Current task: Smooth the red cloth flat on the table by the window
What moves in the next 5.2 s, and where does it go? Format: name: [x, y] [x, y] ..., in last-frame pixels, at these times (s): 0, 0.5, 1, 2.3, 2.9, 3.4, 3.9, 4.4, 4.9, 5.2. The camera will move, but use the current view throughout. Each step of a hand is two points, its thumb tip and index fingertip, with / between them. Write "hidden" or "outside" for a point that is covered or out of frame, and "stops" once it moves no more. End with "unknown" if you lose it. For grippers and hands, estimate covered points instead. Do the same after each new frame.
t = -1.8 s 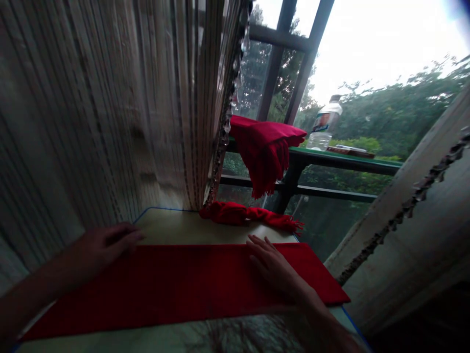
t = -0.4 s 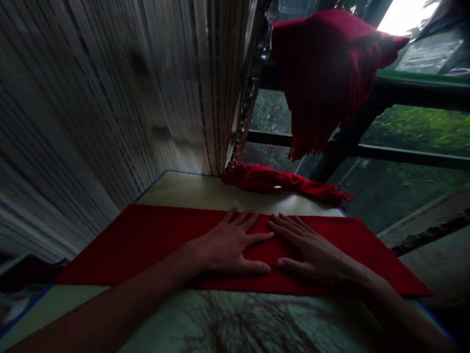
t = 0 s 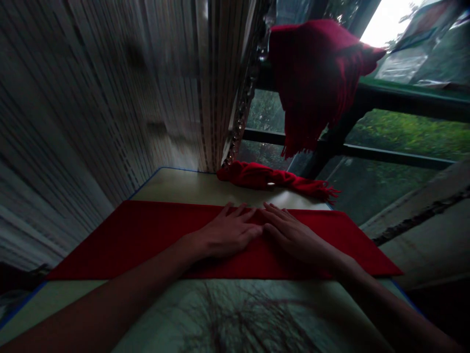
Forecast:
long folded red cloth: [235, 240] [237, 241] [239, 240] [241, 237] [238, 242] [243, 241] stops
left hand: [261, 232]/[266, 228] [251, 231]/[250, 207] [260, 242]/[254, 210] unknown
right hand: [265, 225]/[258, 209] [250, 227]/[248, 207] [249, 231]/[249, 207] [268, 217]/[259, 205] [266, 215]/[258, 202] [254, 234]/[248, 209] [254, 234]/[250, 210] [257, 231]/[253, 208] [268, 221]/[261, 204] [269, 222]/[262, 205]

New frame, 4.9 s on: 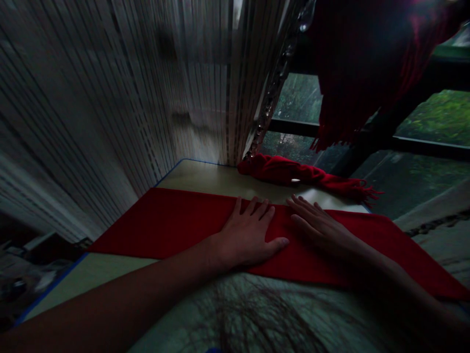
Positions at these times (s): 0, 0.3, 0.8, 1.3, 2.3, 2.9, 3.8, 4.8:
left hand: [292, 242]/[275, 208] [295, 251]/[283, 217] [289, 237]/[289, 235] [290, 240]/[280, 210] unknown
right hand: [292, 219]/[283, 200] [293, 220]/[284, 202] [292, 220]/[284, 203] [292, 220]/[283, 202] [291, 222]/[284, 204] [282, 226]/[276, 201] [274, 234]/[268, 207] [275, 233]/[268, 206]

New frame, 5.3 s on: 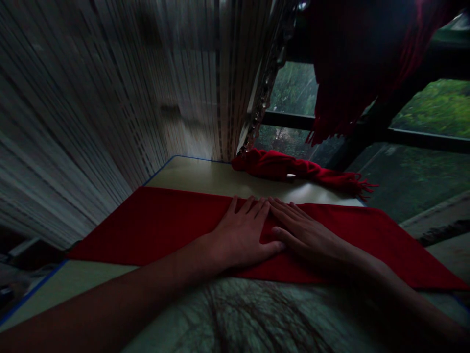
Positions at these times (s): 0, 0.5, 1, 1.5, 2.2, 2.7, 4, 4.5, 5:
long folded red cloth: [257, 235] [258, 235] [257, 235] [257, 236] [257, 235] [255, 235] [257, 236] [255, 228] [253, 223]

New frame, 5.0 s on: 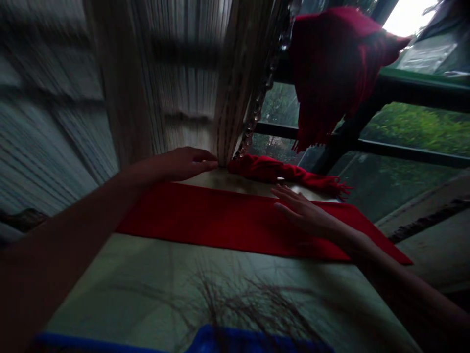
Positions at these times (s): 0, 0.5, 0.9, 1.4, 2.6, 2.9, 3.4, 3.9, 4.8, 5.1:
left hand: [216, 166]/[215, 163] [241, 212]/[240, 193] [242, 219]/[242, 197] [243, 218]/[249, 201] [246, 222]/[248, 199] stops
right hand: [274, 208]/[269, 191] [262, 212]/[258, 197] [261, 218]/[258, 199] [258, 219]/[255, 200] [256, 216]/[255, 199] [257, 217]/[255, 199] [256, 217]/[254, 199] [255, 217]/[255, 199] [256, 223]/[254, 202] [255, 223]/[252, 201]

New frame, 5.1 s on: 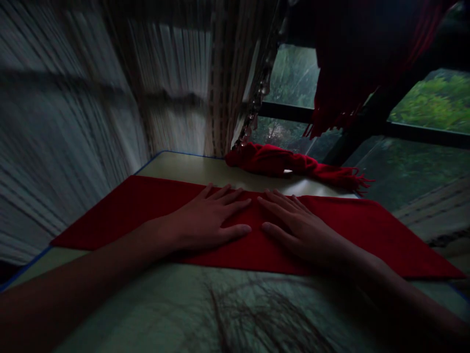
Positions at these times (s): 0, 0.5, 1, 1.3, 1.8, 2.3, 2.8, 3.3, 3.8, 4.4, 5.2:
left hand: [253, 232]/[252, 201] [252, 229]/[251, 202] [252, 229]/[249, 197] [256, 230]/[252, 197] [258, 232]/[254, 197] [245, 210]/[243, 190] [246, 224]/[249, 198] [246, 224]/[251, 201] unknown
right hand: [259, 226]/[255, 199] [272, 217]/[269, 197] [270, 218]/[268, 197] [260, 222]/[254, 198] [259, 218]/[255, 196] [276, 210]/[271, 191] [273, 215]/[268, 194] stops

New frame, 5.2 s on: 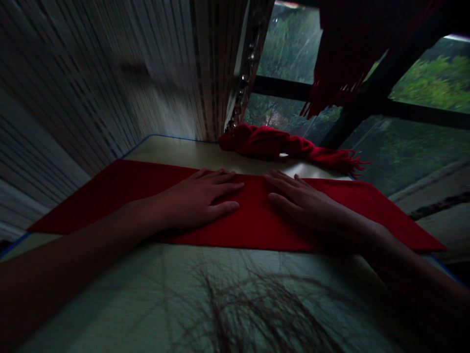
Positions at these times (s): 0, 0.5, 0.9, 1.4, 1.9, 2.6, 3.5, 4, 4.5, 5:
right hand: [268, 197]/[262, 177] [262, 204]/[255, 181] [260, 206]/[252, 183] [260, 206]/[253, 183] [263, 200]/[256, 178] [259, 205]/[255, 182] [260, 202]/[255, 178] [259, 205]/[253, 181] stops

